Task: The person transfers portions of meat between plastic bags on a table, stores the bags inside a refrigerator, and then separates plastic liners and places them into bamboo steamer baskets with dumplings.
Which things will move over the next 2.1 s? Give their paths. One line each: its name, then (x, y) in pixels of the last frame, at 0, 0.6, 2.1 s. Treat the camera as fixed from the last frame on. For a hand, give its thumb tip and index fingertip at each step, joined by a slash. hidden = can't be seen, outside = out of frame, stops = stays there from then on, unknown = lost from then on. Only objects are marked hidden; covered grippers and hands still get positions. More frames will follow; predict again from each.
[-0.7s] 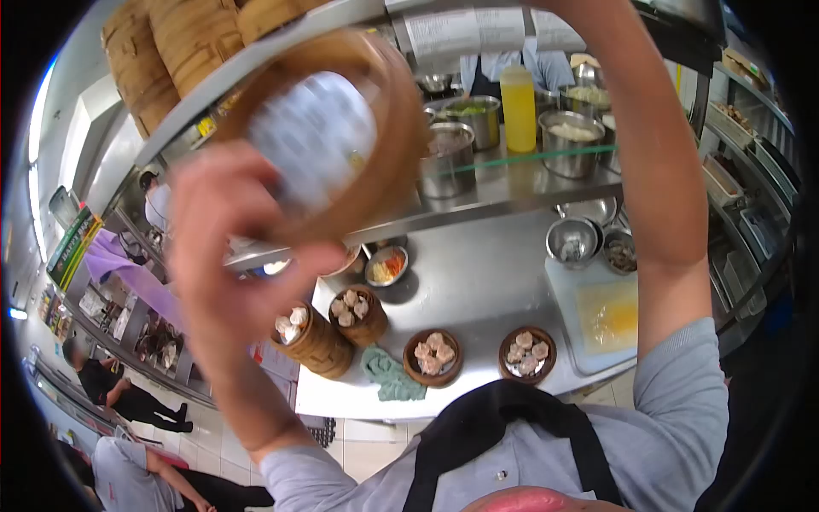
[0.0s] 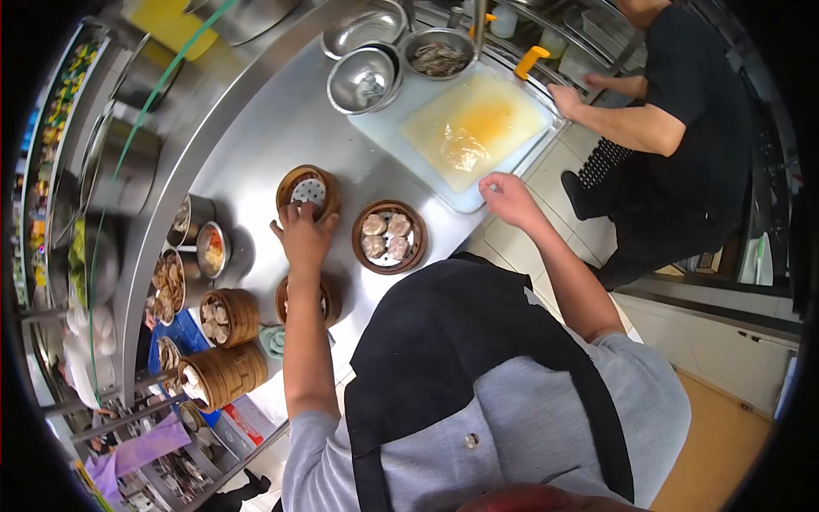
clear plastic liner sheet: hidden (466, 148) (300, 201)
left hand: (327, 217)/(312, 209) (456, 163)/(458, 154) unknown
right hand: (482, 188)/(481, 192) (478, 171)/(483, 166) (307, 199)/(306, 190)

